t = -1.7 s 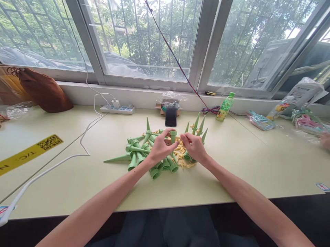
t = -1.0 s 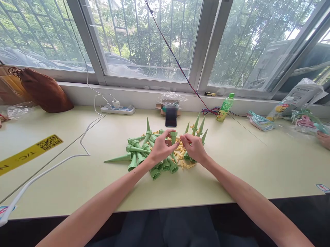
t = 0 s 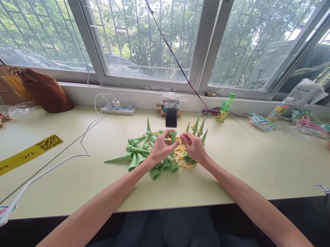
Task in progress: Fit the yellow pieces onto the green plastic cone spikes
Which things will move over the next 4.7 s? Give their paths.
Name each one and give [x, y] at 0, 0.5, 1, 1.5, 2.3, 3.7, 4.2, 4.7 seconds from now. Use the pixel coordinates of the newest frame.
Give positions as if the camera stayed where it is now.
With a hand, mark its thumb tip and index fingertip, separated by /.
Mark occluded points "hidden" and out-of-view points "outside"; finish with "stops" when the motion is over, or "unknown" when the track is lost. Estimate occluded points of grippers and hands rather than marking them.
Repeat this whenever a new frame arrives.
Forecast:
left hand: [181, 142]/[177, 132] [181, 144]/[178, 132] [181, 142]/[177, 132] [181, 144]/[178, 133] [181, 144]/[178, 133] [180, 143]/[177, 133] [180, 143]/[178, 133] [178, 136]/[177, 130]
right hand: [181, 137]/[181, 140] [181, 137]/[184, 145] [180, 139]/[180, 141] [182, 137]/[185, 147] [182, 138]/[186, 146] [181, 139]/[181, 141] stops

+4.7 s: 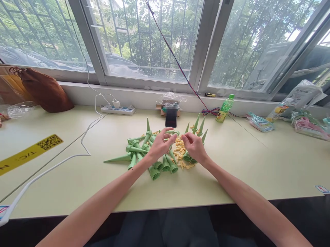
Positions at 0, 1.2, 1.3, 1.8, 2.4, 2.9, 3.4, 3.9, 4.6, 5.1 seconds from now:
green plastic cone spike: [173, 136] [173, 136] [173, 136] [173, 136] [174, 136] [172, 137] [172, 136] [172, 137] [161, 127] [176, 126]
left hand: [178, 136]/[176, 130] [177, 137]/[174, 142] [177, 137]/[174, 142] [178, 137]/[175, 142] [178, 138]/[174, 143] [176, 136]/[172, 141] [178, 138]/[177, 139] [177, 139]/[176, 142] [164, 126]/[159, 136] [178, 123]/[171, 130]
right hand: [182, 136]/[183, 142] [177, 145]/[178, 144] [177, 145]/[178, 146] [178, 146]/[180, 149] [176, 146]/[180, 148] [177, 141]/[177, 141] [178, 140]/[177, 142] [177, 142]/[176, 144] [174, 148]/[180, 155] [180, 151]/[187, 158]

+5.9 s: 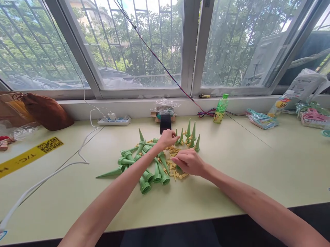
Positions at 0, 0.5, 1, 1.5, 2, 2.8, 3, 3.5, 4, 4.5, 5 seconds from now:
green plastic cone spike: [162, 141] [162, 141] [162, 140] [166, 135] [166, 143] [165, 144] [163, 143] stops
left hand: [181, 137]/[176, 141] [157, 140]/[158, 142] [157, 141]/[159, 140] [163, 141]/[165, 137] [169, 151]/[167, 146] [172, 154]/[171, 148] [171, 152]/[170, 146] [169, 151]/[167, 146] stops
right hand: [174, 159]/[184, 166] [173, 159]/[184, 166] [173, 159]/[184, 167] [173, 159]/[183, 166] [174, 157]/[181, 165] [177, 153]/[172, 149] [174, 158]/[171, 153] [172, 162]/[170, 160] [170, 162]/[170, 162] [172, 159]/[170, 161] [176, 153]/[173, 152]

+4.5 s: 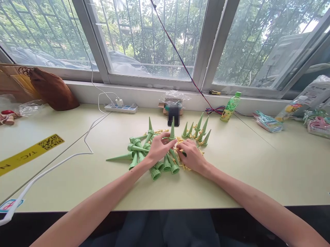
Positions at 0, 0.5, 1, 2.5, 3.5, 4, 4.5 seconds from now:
green plastic cone spike: [172, 130] [173, 131] [176, 135] [177, 136] [181, 139] stops
left hand: [178, 142]/[175, 137] [179, 142]/[176, 138] [181, 145]/[177, 142] [179, 145]/[177, 141] [179, 146]/[182, 141] stops
right hand: [179, 150]/[177, 152] [185, 144]/[182, 142] [184, 145]/[181, 143] [182, 147]/[181, 143] [182, 148]/[182, 148] [185, 146]/[182, 148] [187, 144]/[185, 149]

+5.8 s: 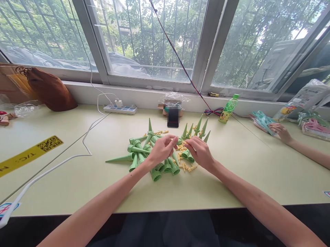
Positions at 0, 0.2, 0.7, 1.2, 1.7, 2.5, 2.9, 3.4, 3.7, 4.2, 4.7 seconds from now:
left hand: [178, 139]/[179, 141] [180, 140]/[180, 143] [180, 143]/[179, 140] [180, 147]/[183, 139] [181, 147]/[184, 139] [177, 136]/[182, 154] [179, 138]/[182, 155] [182, 145]/[180, 153] [183, 149]/[184, 150] [182, 149]/[187, 142] [182, 147]/[185, 142]
right hand: [187, 145]/[184, 146] [187, 146]/[184, 146] [187, 146]/[185, 148] [187, 145]/[186, 150] [187, 144]/[188, 150] [187, 148]/[184, 148] [188, 149]/[183, 149] [189, 147]/[185, 149] [188, 147]/[187, 151] [189, 144]/[193, 154] [189, 144]/[191, 153]

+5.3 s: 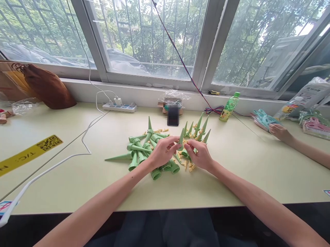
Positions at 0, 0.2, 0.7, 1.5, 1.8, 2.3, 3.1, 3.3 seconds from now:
left hand: [181, 145]/[184, 143] [182, 146]/[182, 145] [183, 146]/[183, 147] [182, 146]/[181, 149] [183, 148]/[183, 148] [183, 147]/[183, 145] [178, 145]/[183, 134] [181, 150]/[186, 137]
right hand: [186, 146]/[191, 152] [186, 146]/[192, 153] [186, 149]/[186, 153] [185, 149]/[188, 156] [186, 147]/[190, 155] [185, 144]/[187, 151] [190, 137]/[194, 149] [190, 137]/[193, 149]

